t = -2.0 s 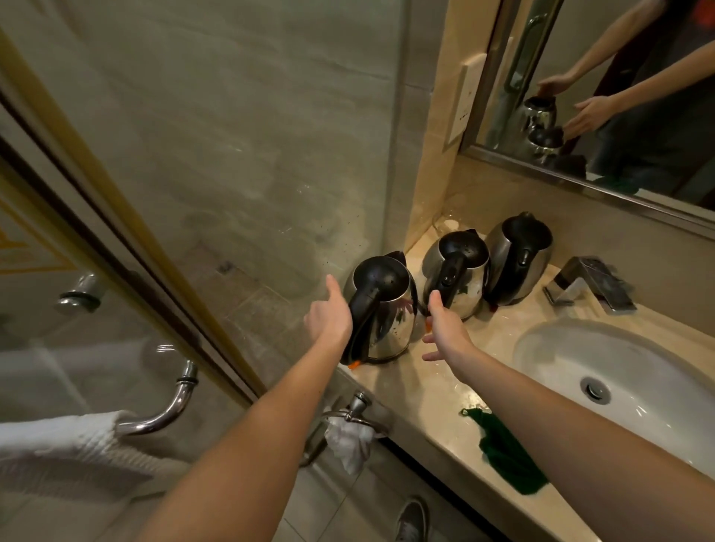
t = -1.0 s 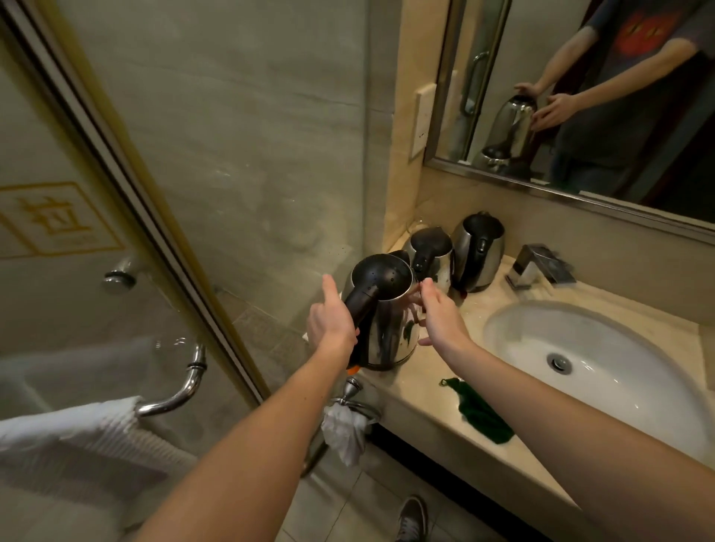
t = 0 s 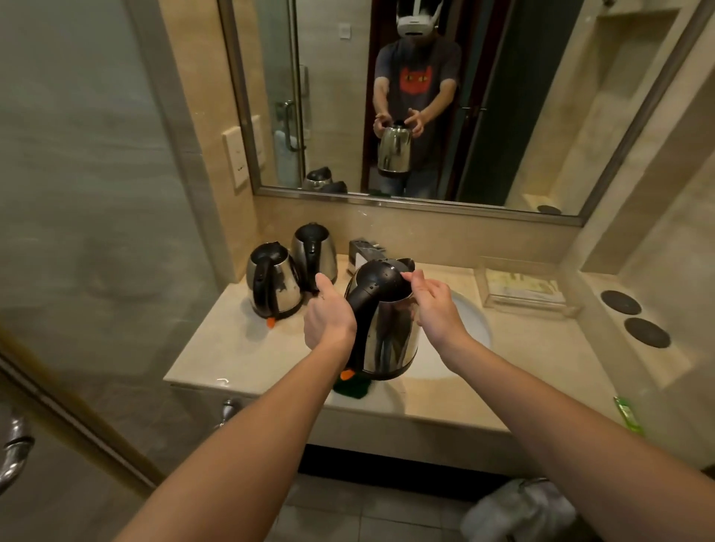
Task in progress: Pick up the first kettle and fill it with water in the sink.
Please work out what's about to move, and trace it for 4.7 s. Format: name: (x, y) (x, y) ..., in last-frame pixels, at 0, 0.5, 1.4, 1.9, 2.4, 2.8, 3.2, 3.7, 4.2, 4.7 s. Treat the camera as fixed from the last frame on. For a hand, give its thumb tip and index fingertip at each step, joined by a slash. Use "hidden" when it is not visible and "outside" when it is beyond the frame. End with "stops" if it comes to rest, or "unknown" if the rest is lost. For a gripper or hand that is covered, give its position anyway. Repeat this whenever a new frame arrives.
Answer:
steel kettle with black handle and lid: (382, 321) (420, 306) (450, 299) (428, 306) (401, 310) (396, 311) (389, 304) (391, 303) (391, 301) (388, 306)
left hand: (317, 274)/(337, 299) (363, 259)/(381, 285) (400, 258)/(419, 276) (381, 267)/(399, 288) (349, 273)/(368, 299) (345, 280)/(365, 304) (344, 279)/(365, 296) (347, 278)/(366, 294) (348, 278)/(367, 291) (347, 283)/(366, 299)
right hand: (418, 267)/(402, 272) (452, 246)/(430, 245) (485, 232)/(458, 230) (460, 237)/(440, 254) (415, 243)/(403, 260) (399, 247)/(389, 259) (388, 240)/(378, 252) (391, 242)/(380, 251) (390, 241)/(380, 250) (389, 251)/(379, 260)

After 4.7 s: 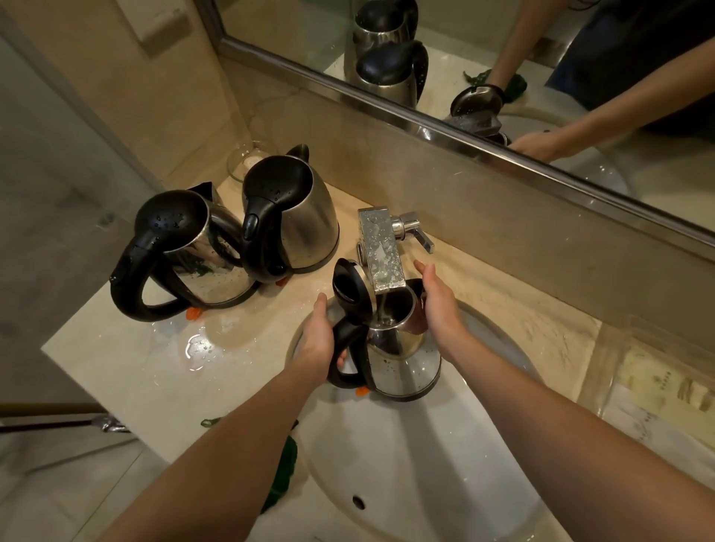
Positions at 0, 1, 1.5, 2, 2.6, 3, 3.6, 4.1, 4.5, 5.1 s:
left hand: (325, 293)/(348, 333) (312, 296)/(335, 326) (315, 296)/(341, 325) (315, 293)/(336, 326) (306, 291)/(327, 321) (307, 287)/(327, 321) (311, 292)/(332, 324) (320, 289)/(339, 323) (320, 286)/(335, 322) (325, 289)/(342, 324)
right hand: (431, 257)/(413, 257) (441, 264)/(427, 267) (444, 264)/(443, 252) (444, 273)/(445, 253) (446, 283)/(445, 254) stops

